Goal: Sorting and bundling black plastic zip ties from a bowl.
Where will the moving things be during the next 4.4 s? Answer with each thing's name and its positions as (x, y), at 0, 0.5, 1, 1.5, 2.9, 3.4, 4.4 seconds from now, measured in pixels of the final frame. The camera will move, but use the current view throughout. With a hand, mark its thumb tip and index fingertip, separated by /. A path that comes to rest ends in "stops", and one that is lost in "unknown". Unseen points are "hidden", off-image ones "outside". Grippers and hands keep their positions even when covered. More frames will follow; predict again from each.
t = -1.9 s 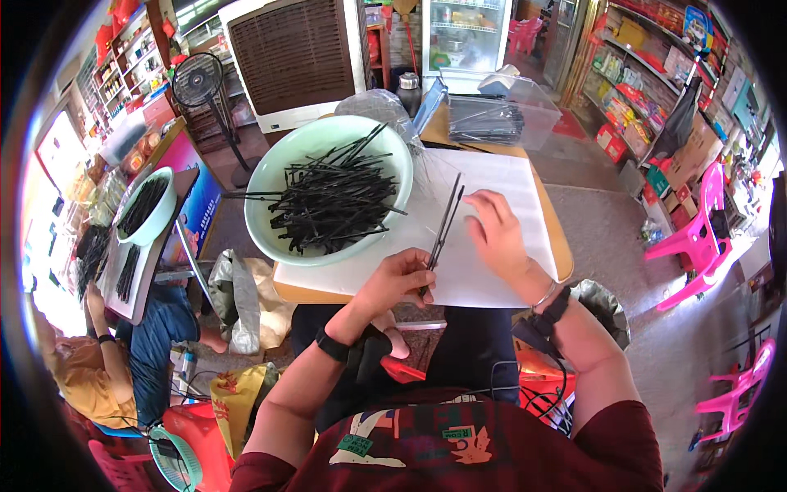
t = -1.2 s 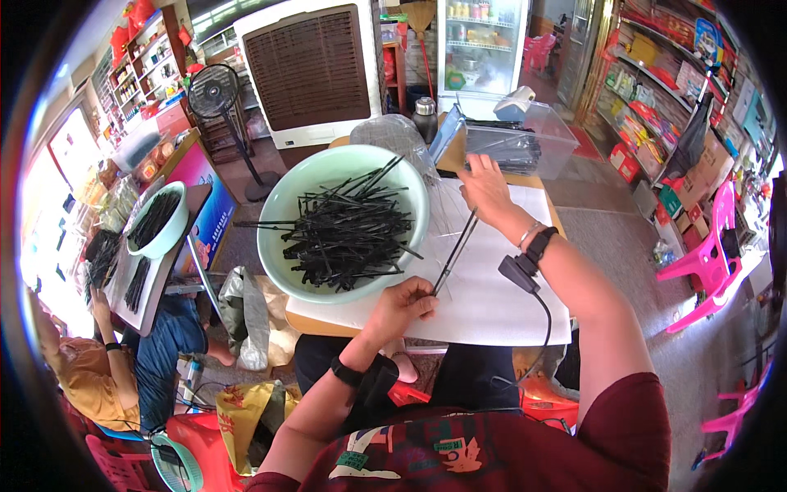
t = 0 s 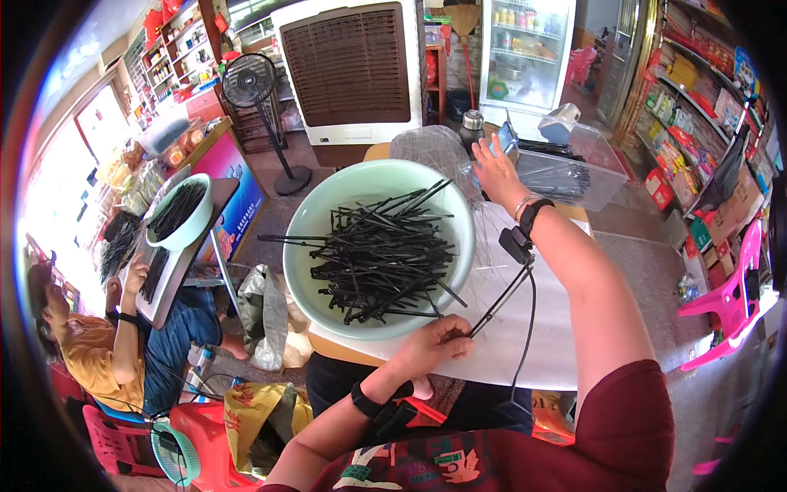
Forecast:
hinged black plastic strip: (500, 300) (496, 294) (496, 291) (488, 285) (478, 273) (514, 256) (504, 281)
thin metal wire: hidden hidden hidden hidden (564, 241) (553, 252) (526, 269)
left hand: (471, 343)/(467, 339) (467, 338)/(464, 337) (468, 338)/(465, 334) (463, 333)/(462, 324) (460, 328)/(462, 318) (492, 309)/(493, 301) (490, 311)/(494, 295)
right hand: (482, 176)/(478, 165) (490, 167)/(483, 153) (496, 215)/(494, 211) (501, 278)/(505, 277) (569, 232)/(563, 232) (566, 237)/(565, 233) (530, 254)/(524, 254)

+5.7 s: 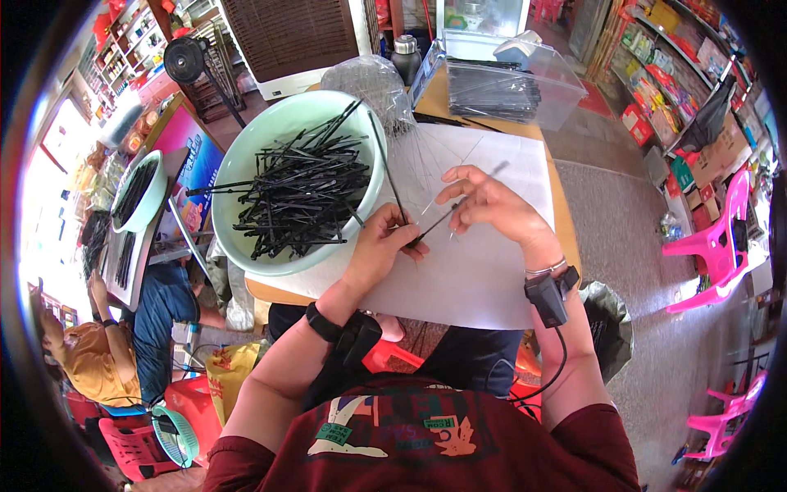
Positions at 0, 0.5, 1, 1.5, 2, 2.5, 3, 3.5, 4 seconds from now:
hinged black plastic strip: (417, 212) (418, 221) (417, 215) (426, 204) (509, 210) stops
hinged black plastic strip: hidden hidden hidden hidden hidden hidden hidden (327, 140) (412, 183)
left hand: (417, 227)/(411, 226) (422, 228)/(421, 229) (421, 231)/(427, 219) (428, 236)/(428, 223) (405, 246)/(406, 236) (405, 249)/(407, 241) (407, 248)/(409, 240) (412, 248)/(415, 240) (395, 237)/(406, 222)
right hand: (461, 200)/(452, 189) (443, 213)/(443, 210) (436, 208)/(432, 205) (428, 200)/(430, 199) (518, 187)/(523, 192) (478, 198)/(469, 196) (411, 145)/(414, 136) (350, 129)/(354, 126) (490, 158)/(490, 150)

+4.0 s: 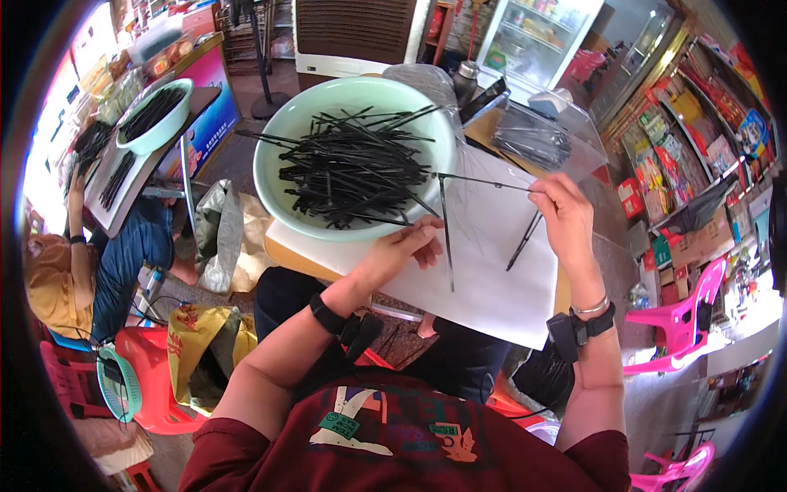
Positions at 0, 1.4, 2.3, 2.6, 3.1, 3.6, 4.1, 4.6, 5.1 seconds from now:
hinged black plastic strip: (465, 194) (469, 222) (477, 209) (473, 208) (489, 226) (490, 237) (492, 254) (464, 254) (469, 248)
thin metal wire: hidden (517, 252) (516, 287) (519, 257) (526, 233) (504, 241) (497, 245) (508, 235) (515, 254)
left hand: (433, 237)/(442, 227) (457, 250)/(463, 236) (455, 257)/(461, 246) (453, 254)/(459, 243) (459, 265)/(467, 250) (460, 267)/(468, 250) (459, 275)/(470, 259) (455, 256)/(452, 248) (463, 260)/(463, 259)
right hand: (536, 193)/(538, 187) (523, 245)/(517, 240) (516, 265)/(515, 257) (530, 253)/(523, 246) (516, 237)/(510, 233) (494, 243)/(489, 240) (490, 246)/(485, 243) (489, 252)/(486, 240) (479, 265)/(479, 258)

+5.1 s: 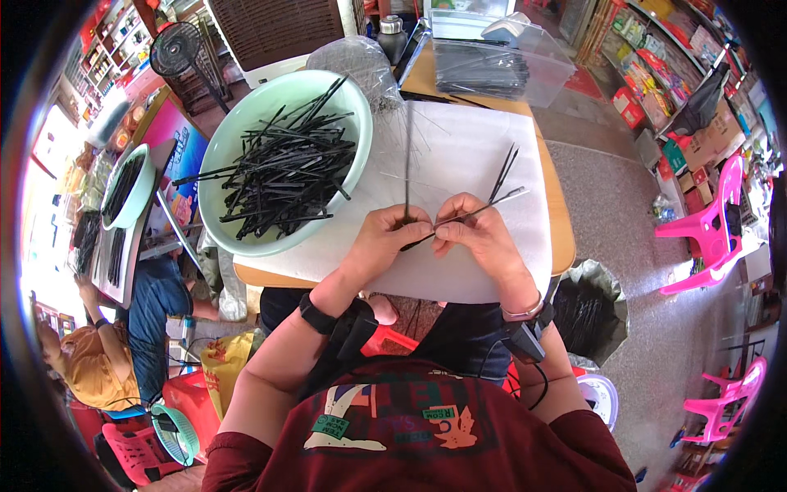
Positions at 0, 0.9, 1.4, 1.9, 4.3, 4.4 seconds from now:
hinged black plastic strip: (428, 214) (438, 202) (437, 202) (441, 201) hidden hidden
thin metal wire: (482, 207) (479, 180) (482, 182) (479, 175) hidden hidden
left hand: (426, 229)/(427, 227) (432, 223)/(432, 219) (435, 228)/(432, 227) (440, 228)/(440, 224) (239, 211)/(234, 191) (238, 213)/(232, 192)
right hand: (441, 230)/(441, 221) (460, 205)/(450, 200) (460, 208)/(450, 198) (457, 208)/(454, 207) (269, 131)/(294, 108) (268, 135)/(292, 109)

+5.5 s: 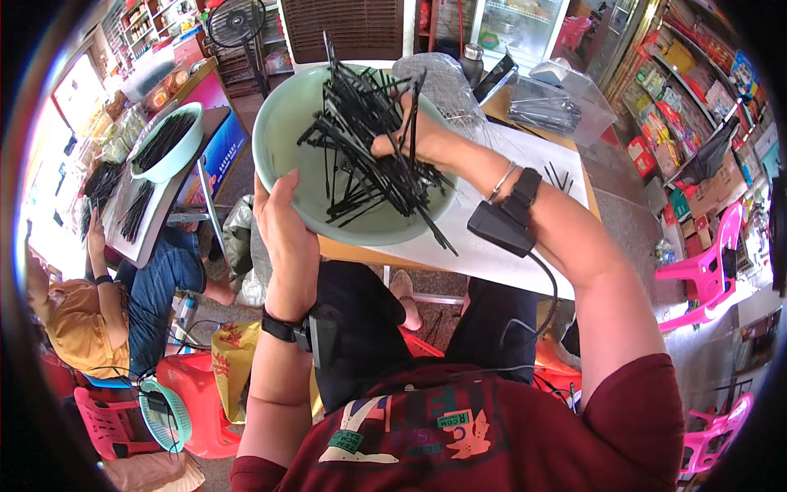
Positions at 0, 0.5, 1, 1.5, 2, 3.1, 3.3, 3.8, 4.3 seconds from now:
mint green plastic bowl: (354, 154) (327, 157) (309, 164) (285, 168) (279, 185) (250, 205) (243, 207) (266, 244) (243, 259)
large bunch of black plastic strips: (375, 141) (444, 86) (436, 148) (435, 153) (441, 159) (425, 156) (433, 158) stops
small bunch of black plastic strips: hidden (352, 174) (335, 177) (312, 179) (308, 193) (284, 203) (279, 201) (287, 268) (266, 281)
left hand: (295, 174)/(283, 147) (261, 178)/(250, 153) (243, 185)/(230, 163) (220, 194)/(203, 170) (212, 224)/(193, 204) (195, 260)/(177, 242) (190, 278)/(172, 257) (205, 309)/(186, 283) (200, 316)/(179, 291)
right hand: (374, 146)/(378, 92) (428, 92)/(427, 75) (430, 146)/(472, 113) (461, 154)/(478, 120) (489, 174)/(493, 147) (420, 176)/(423, 151) (382, 192)/(373, 183) (301, 258)/(281, 197) (292, 278)/(275, 256)

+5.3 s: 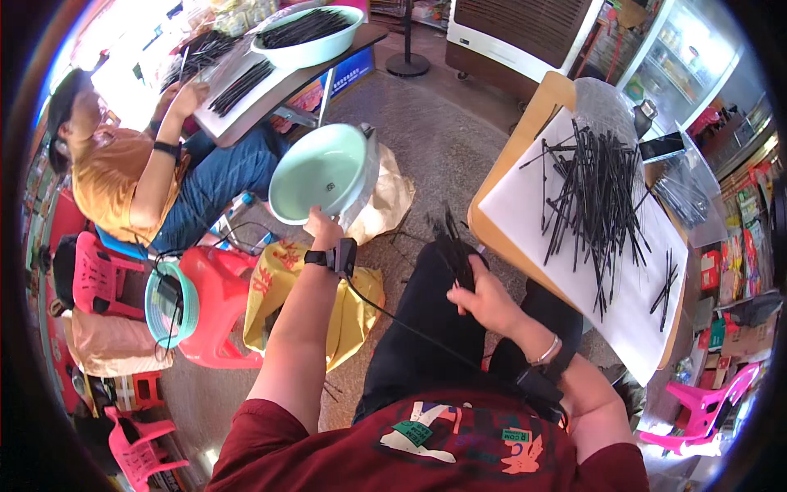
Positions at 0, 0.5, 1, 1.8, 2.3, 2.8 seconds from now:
mint green plastic bowl: (318, 175) (342, 175) (306, 206) (330, 207) stops
small bunch of black plastic strips: (457, 256) (466, 270) (439, 276) (451, 276) (451, 274) (569, 299)
left hand: (320, 200)/(315, 206) (343, 200)/(343, 202) (319, 239)/(319, 242) (339, 231)/(347, 233) (346, 215)/(354, 215) (569, 285)/(569, 259)
right hand: (450, 292)/(458, 267) (460, 299)/(474, 279) (439, 309)/(451, 284) (452, 307)/(465, 283) (452, 314)/(459, 286) (565, 331)/(542, 310)

